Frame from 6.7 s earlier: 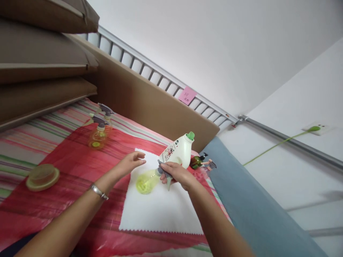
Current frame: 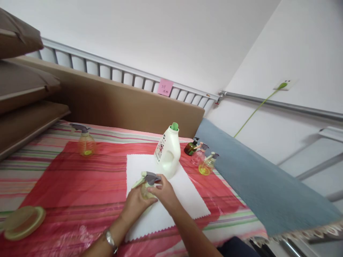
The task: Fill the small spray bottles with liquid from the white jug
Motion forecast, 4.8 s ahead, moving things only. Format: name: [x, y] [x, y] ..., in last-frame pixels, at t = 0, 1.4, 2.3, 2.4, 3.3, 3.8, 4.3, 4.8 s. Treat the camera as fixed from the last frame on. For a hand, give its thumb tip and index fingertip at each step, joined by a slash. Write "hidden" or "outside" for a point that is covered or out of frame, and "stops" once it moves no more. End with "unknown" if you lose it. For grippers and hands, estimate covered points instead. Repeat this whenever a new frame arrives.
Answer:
yellow-green translucent spray bottle: [147, 191] [146, 192] [148, 192] [148, 191] [145, 203] [145, 202] [145, 203] [142, 200]
grey and green trigger spray head with tube: [150, 178] [151, 181] [156, 179] [156, 178] [151, 183] [151, 183] [151, 182] [135, 172]
left hand: [155, 196]/[153, 183] [153, 195]/[147, 183] [154, 197]/[148, 181] [154, 198]/[148, 180] [153, 192]/[152, 183] [154, 193]/[155, 180] [154, 192]/[154, 181] [140, 176]/[144, 169]
right hand: [148, 187]/[152, 176] [147, 186]/[150, 182] [166, 171]/[159, 171] [157, 179]/[157, 177] [155, 186]/[150, 183] [154, 185]/[150, 183] [155, 185]/[151, 182] [171, 171]/[169, 164]

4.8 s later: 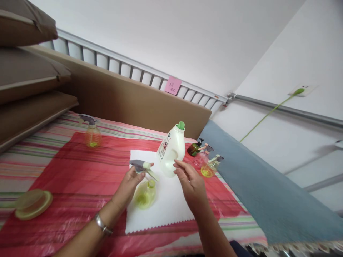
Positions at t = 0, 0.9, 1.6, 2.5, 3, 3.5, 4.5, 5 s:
yellow-green translucent spray bottle: [145, 195] [145, 195] [145, 181] [144, 177] [144, 177] [144, 177] [144, 175] [146, 174]
grey and green trigger spray head with tube: [140, 166] [117, 166] [111, 161] [114, 163] [112, 161] [113, 162] [125, 165] [127, 166]
white jug with green spout: [172, 150] [172, 150] [172, 150] [177, 155] [179, 158] [200, 196] [195, 187] [195, 184]
left hand: [146, 171]/[149, 165] [130, 163]/[137, 166] [124, 160]/[131, 162] [126, 161]/[133, 160] [124, 160]/[131, 159] [126, 160]/[135, 161] [135, 163]/[146, 159] [135, 164]/[146, 160]
right hand: [178, 169]/[175, 162] [154, 191]/[155, 176] [151, 176]/[152, 170] unknown

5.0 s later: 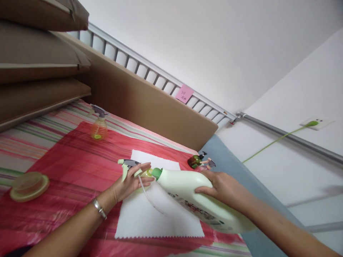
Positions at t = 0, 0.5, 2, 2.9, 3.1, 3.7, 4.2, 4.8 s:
right hand: [196, 188]/[197, 178] [195, 184]/[199, 178] [195, 181]/[206, 178] [195, 180]/[204, 177] [194, 180]/[204, 176] stops

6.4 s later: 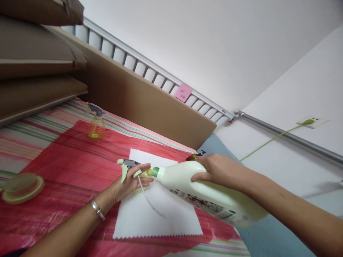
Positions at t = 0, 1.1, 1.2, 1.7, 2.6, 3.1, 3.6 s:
grey and green trigger spray head with tube: [128, 165] [120, 159] [111, 155] [96, 151] [158, 142] [167, 144] [155, 162]
white jug with green spout: [204, 192] [192, 181] [188, 171] [175, 158] stops
left hand: [139, 165]/[150, 165] [132, 157]/[145, 156] [124, 152]/[139, 151] [108, 145]/[122, 144] [174, 145]/[167, 140] [180, 149]/[171, 143] [166, 162]/[159, 159]
right hand: [191, 177]/[199, 171] [203, 174]/[203, 177] [201, 169]/[200, 171] [178, 165]/[180, 167] [191, 188]/[191, 179] [193, 199]/[190, 190] [189, 202]/[186, 193]

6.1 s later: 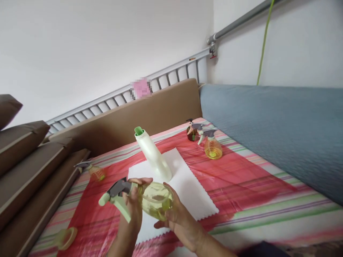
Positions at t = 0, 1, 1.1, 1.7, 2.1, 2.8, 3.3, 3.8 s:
yellow-green translucent spray bottle: [156, 200] [160, 194] [160, 194] [158, 195] [160, 202] [161, 199] stops
grey and green trigger spray head with tube: [118, 191] [121, 189] [121, 189] [123, 186] [132, 176] stops
left hand: [132, 186]/[141, 183] [133, 185]/[133, 179] [133, 185]/[132, 178] [136, 185]/[134, 180] [138, 182]/[140, 177] [141, 179]/[144, 174] [142, 180]/[145, 174] [141, 182]/[149, 172]
right hand: [166, 212]/[165, 184] [171, 207]/[170, 179] [171, 207]/[170, 179] [169, 205]/[168, 182] [174, 195]/[159, 195] [174, 193]/[160, 193] [174, 192]/[161, 194] [175, 192]/[159, 197]

